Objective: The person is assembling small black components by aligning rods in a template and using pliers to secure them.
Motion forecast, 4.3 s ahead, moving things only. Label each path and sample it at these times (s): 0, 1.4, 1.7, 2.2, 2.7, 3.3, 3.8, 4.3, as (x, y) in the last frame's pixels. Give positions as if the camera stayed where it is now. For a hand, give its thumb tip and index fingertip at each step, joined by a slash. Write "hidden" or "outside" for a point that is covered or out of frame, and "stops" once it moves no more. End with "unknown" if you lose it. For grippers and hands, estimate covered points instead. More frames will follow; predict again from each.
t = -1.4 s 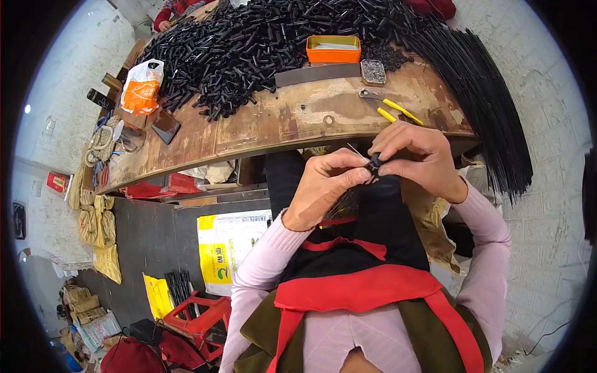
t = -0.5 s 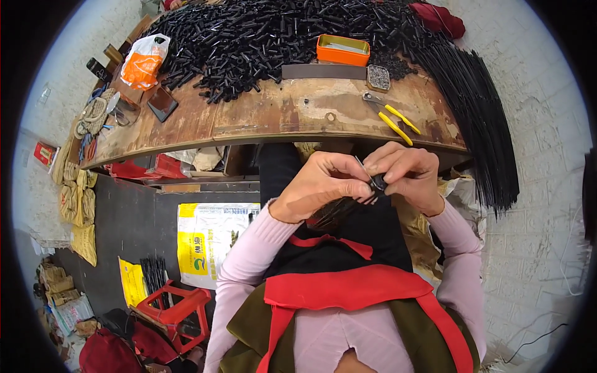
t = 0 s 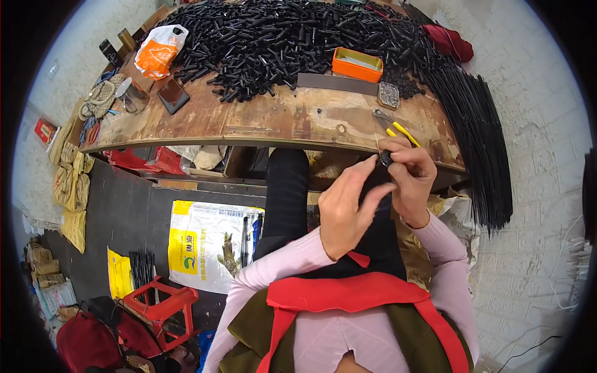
black rib assembly with round hub: (384, 161) (289, 130) (285, 130) (292, 136) (319, 142) (316, 174) (326, 183) (320, 169)
yellow-handled pliers: (395, 126) (395, 126) (395, 126) (395, 126) (405, 136) (357, 177) (369, 190) (360, 181)
left hand: (380, 181)/(374, 164) (294, 132)/(295, 118) (293, 130)/(287, 108) (303, 138)/(304, 121) (340, 147)/(333, 139) (337, 182)/(342, 159) (345, 194)/(348, 171) (339, 180)/(345, 164)
right hand: (387, 169)/(392, 158) (297, 169)/(297, 166) (296, 167)/(295, 157) (376, 149)/(387, 141) (402, 135)/(392, 139) (370, 178)/(360, 149) (375, 208)/(383, 183) (381, 204)/(379, 172)

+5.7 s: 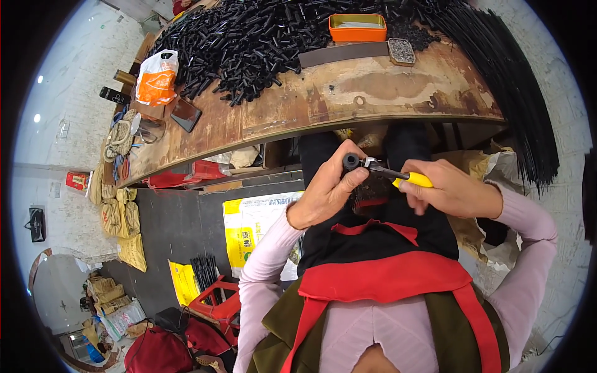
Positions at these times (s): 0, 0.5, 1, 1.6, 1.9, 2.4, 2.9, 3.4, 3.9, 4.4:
black rib assembly with round hub: (351, 163) (339, 149) (351, 148) (355, 157) (350, 156) (351, 151) (348, 141) (346, 147) (346, 146) (340, 142)
yellow-handled pliers: (394, 174) (406, 60) (397, 50) (414, 32) (423, 35) (417, 35) (392, 118) (387, 121) (389, 125) (392, 162)
left hand: (366, 172)/(362, 167) (354, 150)/(358, 134) (367, 151)/(368, 138) (361, 162)/(370, 132) (352, 160)/(365, 134) (350, 150)/(363, 128) (340, 138)/(361, 121) (337, 144)/(361, 125) (336, 143)/(361, 125) (323, 133)/(357, 134)
right hand: (404, 189)/(408, 191) (420, 71)/(412, 60) (406, 57)/(404, 54) (404, 40)/(406, 43) (406, 38)/(408, 42) (404, 43)/(408, 49) (367, 135)/(359, 137) (362, 140)/(354, 141) (360, 145)/(356, 145) (393, 170)/(394, 171)

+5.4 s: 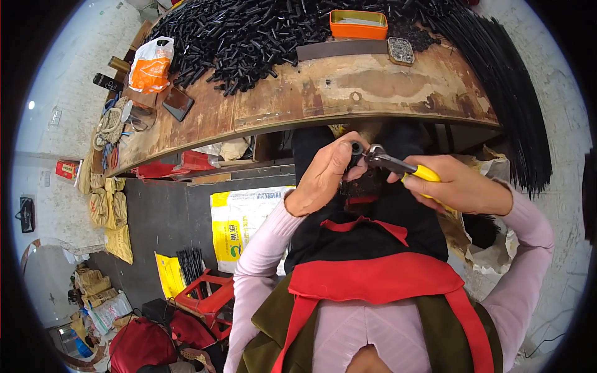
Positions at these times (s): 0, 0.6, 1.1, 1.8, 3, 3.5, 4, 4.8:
black rib assembly with round hub: (356, 150) (356, 139) (236, 226) hidden hidden hidden hidden hidden
yellow-handled pliers: (407, 169) (400, 154) (458, 76) (463, 95) stops
bundle of thin black rods: hidden hidden hidden hidden (517, 60) (543, 63) outside (279, 22)
left hand: (344, 140)/(367, 157) (347, 125)/(368, 135) (223, 135)/(230, 136) (279, 179)/(277, 172) (310, 180)/(309, 166) (315, 184)/(316, 169) (401, 78)/(410, 72) (278, 80)/(288, 92)
right hand: (406, 183)/(398, 185) (399, 165)/(397, 161) (461, 86)/(464, 72) (494, 87)/(496, 84) (514, 55)/(518, 60) (530, 56)/(536, 66) unknown

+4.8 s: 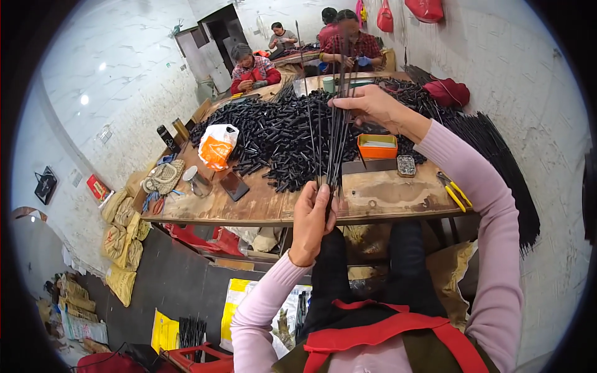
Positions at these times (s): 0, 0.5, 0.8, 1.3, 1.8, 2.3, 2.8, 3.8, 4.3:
bundle of thin black rods: (332, 149) (348, 138) (353, 135) (369, 149) (381, 188) (384, 187) (380, 186) (364, 188) (366, 173)
left hand: (328, 186)/(333, 195) (349, 176)/(354, 186) (348, 175)/(355, 182) (363, 197)/(372, 199) (373, 188)/(392, 192) (383, 198)/(395, 197) (373, 179)/(390, 181) (360, 197)/(362, 187) (368, 200)/(372, 186)
right hand: (335, 103)/(333, 109) (355, 97)/(347, 98) (359, 97)/(358, 114) (358, 65)/(348, 79) (382, 117)/(365, 124) (383, 143)/(366, 147) (376, 140)/(359, 144) (360, 218)/(354, 213) (375, 167)/(377, 167)

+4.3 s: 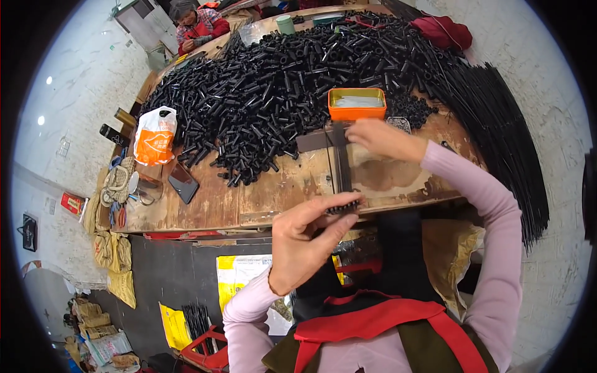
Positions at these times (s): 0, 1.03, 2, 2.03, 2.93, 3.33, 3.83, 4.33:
bundle of thin black rods: (341, 175) (334, 211) (337, 215) (337, 216) (343, 193) (342, 175) (345, 187) (345, 187)
thin silver wire: hidden (343, 181) (355, 190) (352, 189) (350, 175) (354, 211) (365, 246) (364, 247)
left hand: (347, 222)/(353, 199) (333, 190)/(338, 172) (336, 195)/(342, 177) (337, 196)/(343, 178) (348, 223)/(343, 186) (353, 223)/(363, 186) (334, 216)/(360, 181) (333, 207)/(363, 183)
right hand: (355, 135)/(357, 133) (385, 190)/(348, 178) (390, 190)/(365, 178) (388, 192)/(366, 180) (389, 164)/(377, 147) (359, 100)/(359, 96) (361, 97)/(361, 95) (363, 104)/(362, 99)

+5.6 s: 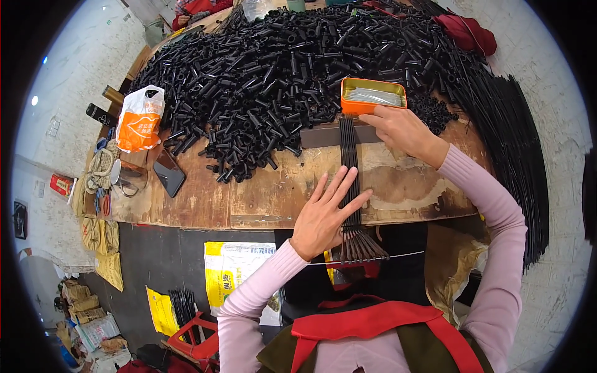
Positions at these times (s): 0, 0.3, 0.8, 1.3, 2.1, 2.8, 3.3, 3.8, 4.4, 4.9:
bundle of thin black rods: (352, 193) (351, 194) (352, 194) (351, 194) (353, 225) (354, 228) (353, 229) (353, 228) (353, 204) (419, 191)
thin silver wire: (366, 260) (368, 260) (370, 259) (376, 259) (360, 330) (360, 332) (360, 333) (363, 331) (362, 273) hidden
thin silver wire: (354, 117) (352, 117) (347, 117) (344, 118) (344, 124) (342, 126) (347, 126) (346, 126) (353, 125) hidden
left hand: (339, 212)/(372, 190) (337, 213)/(372, 190) (337, 220)/(370, 189) (338, 217)/(371, 189) (335, 227)/(371, 201) (336, 226)/(372, 201) (338, 227)/(370, 202) (335, 228)/(371, 202) (347, 179)/(359, 149) (395, 220)/(403, 226)
right hand: (382, 129)/(365, 117) (381, 128)/(363, 116) (365, 121)/(359, 115) (360, 115)/(357, 110) (374, 123)/(363, 116) (368, 126)/(358, 120) (375, 121)/(371, 115) (377, 123)/(372, 120) (369, 263)/(341, 230) (477, 48)/(417, 64)

